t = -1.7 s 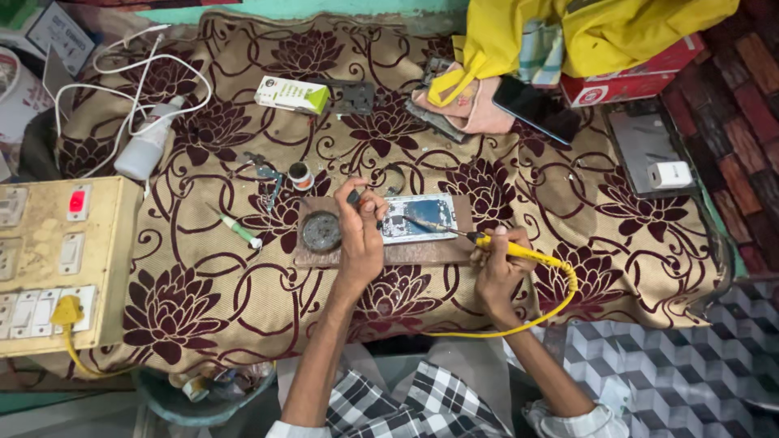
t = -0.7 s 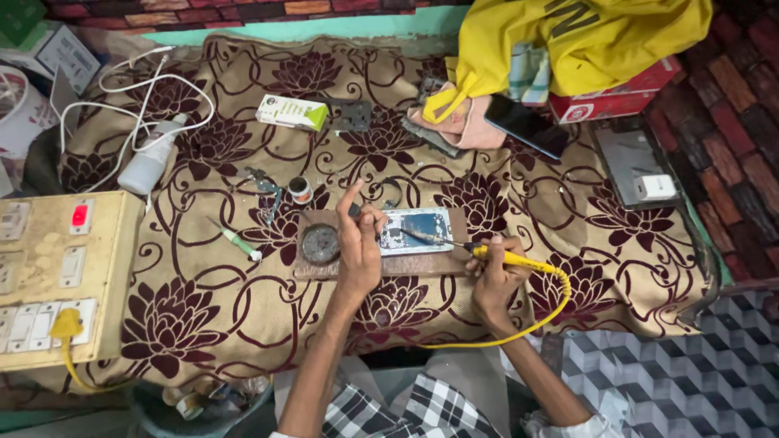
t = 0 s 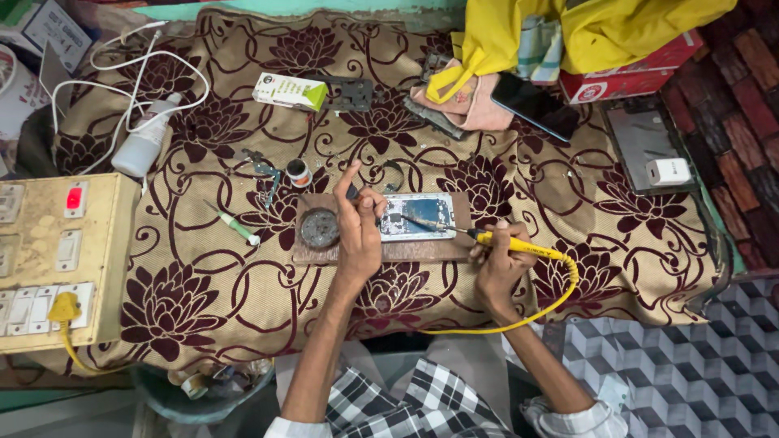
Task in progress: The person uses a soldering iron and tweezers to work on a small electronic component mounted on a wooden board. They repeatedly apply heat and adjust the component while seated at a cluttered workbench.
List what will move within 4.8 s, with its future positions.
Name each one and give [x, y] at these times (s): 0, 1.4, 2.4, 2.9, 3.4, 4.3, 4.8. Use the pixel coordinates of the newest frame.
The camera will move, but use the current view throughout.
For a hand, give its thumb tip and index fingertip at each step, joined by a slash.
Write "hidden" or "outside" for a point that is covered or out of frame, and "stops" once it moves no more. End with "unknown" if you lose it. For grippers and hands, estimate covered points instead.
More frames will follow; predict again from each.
left hand: [364, 198]/[358, 163] [363, 195]/[361, 166] [363, 195]/[365, 173] [367, 201]/[365, 184] stops

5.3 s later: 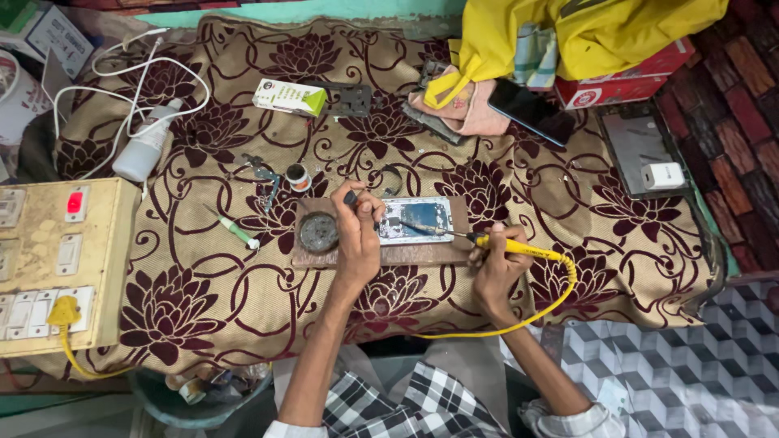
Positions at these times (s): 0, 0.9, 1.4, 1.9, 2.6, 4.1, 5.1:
yellow soldering iron: [492, 242] [487, 245] [490, 239] [495, 243] [488, 240] [481, 193] [551, 229]
right hand: [497, 226]/[488, 240] [492, 232]/[491, 243] [496, 229]/[493, 241] [501, 230]/[496, 241] [494, 228]/[489, 238] [478, 179]/[475, 196] [565, 222]/[558, 228]

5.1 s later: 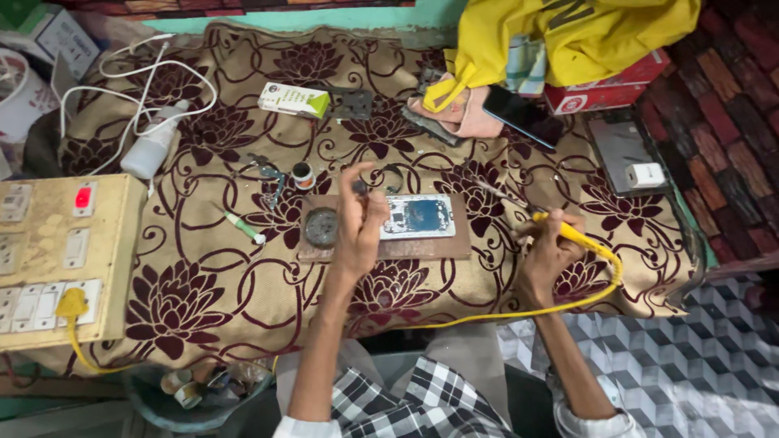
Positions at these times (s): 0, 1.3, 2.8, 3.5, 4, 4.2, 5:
yellow soldering iron: [545, 219] [547, 232] [509, 234] stops
dark-handled tweezers tool: [366, 193] hidden [377, 193] [380, 189] [380, 188] [375, 189] [383, 194]
left hand: [380, 190]/[374, 165] [400, 236]/[407, 215] [388, 190]/[369, 165] [384, 181]/[372, 157] [384, 181]/[377, 159] [380, 182]/[372, 161] [389, 191]/[381, 165]
right hand: [558, 212]/[552, 218] [552, 230]/[555, 227] [517, 219]/[507, 232] [518, 222]/[508, 234] [515, 223]/[506, 233] [518, 223]/[509, 232] [511, 225]/[507, 237]

